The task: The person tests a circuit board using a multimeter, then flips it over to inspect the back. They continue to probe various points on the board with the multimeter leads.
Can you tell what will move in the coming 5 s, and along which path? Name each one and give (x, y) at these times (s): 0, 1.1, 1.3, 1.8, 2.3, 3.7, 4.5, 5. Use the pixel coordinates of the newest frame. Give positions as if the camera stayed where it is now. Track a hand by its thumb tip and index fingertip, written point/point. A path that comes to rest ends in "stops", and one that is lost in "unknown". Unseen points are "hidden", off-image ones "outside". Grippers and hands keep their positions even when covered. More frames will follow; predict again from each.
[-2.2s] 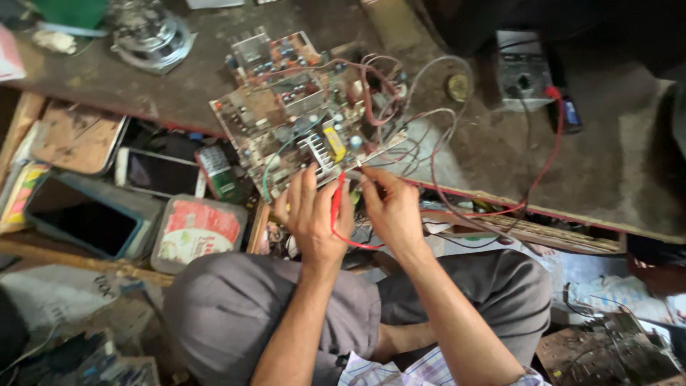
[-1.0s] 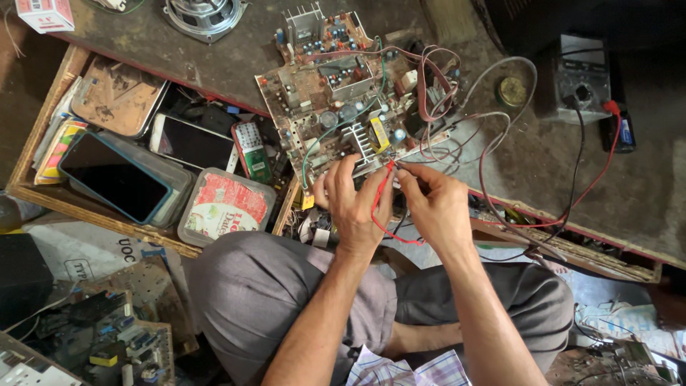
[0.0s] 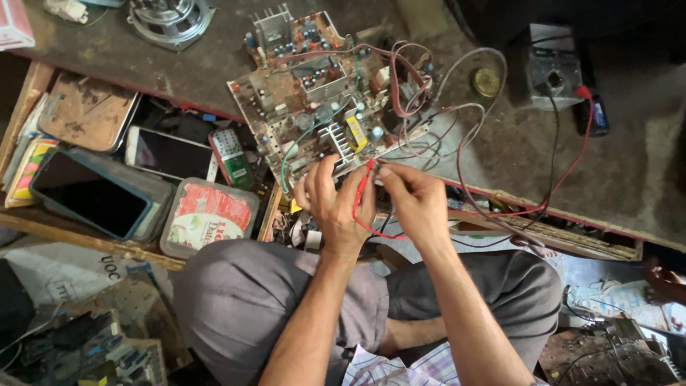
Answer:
black multimeter probe: (392, 175) (396, 172) (395, 172) (395, 173) (394, 173) (395, 171) (416, 187) (400, 178)
right hand: (386, 173)/(382, 171) (388, 164)/(389, 162) (386, 165)/(388, 162) (386, 165)/(385, 165) (384, 166)/(384, 162) (386, 162)/(386, 163) (413, 187)/(409, 186) (393, 175)/(392, 174)

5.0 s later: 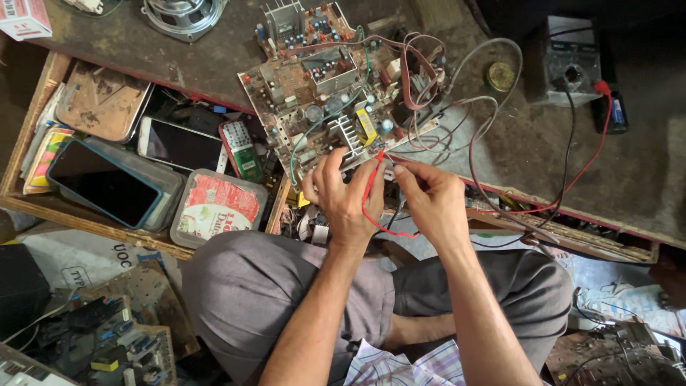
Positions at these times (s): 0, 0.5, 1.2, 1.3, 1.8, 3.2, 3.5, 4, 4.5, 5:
red multimeter probe: (373, 177) (372, 179) (369, 180) (369, 179) (363, 187) (371, 188) (373, 189) (373, 190) (369, 194) (366, 194)
black multimeter probe: (408, 173) (401, 166) (403, 166) (407, 167) (418, 172) (407, 166) (406, 167) (408, 167) (420, 184) (409, 181)
left hand: (382, 167)/(373, 158) (379, 167)/(372, 160) (379, 168)/(371, 159) (378, 167)/(370, 159) (374, 170)/(364, 169) (378, 173)/(370, 172) (380, 173)/(371, 172) (381, 173)/(371, 175) (376, 176)/(366, 180) (370, 174)/(362, 181)
right hand: (401, 169)/(400, 169) (390, 159)/(386, 159) (394, 164)/(389, 160) (401, 165)/(396, 165) (415, 172)/(410, 172) (397, 159)/(397, 160) (396, 160)/(395, 160) (395, 160)/(391, 161) (414, 184)/(410, 182) (404, 183)/(404, 173)

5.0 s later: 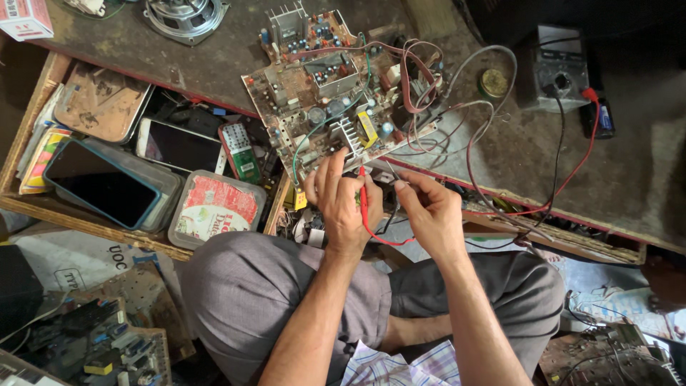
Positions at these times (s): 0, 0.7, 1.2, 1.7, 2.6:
black multimeter probe: (405, 183) (389, 175) stops
right hand: (400, 185)/(400, 175) (379, 173)/(379, 162) stops

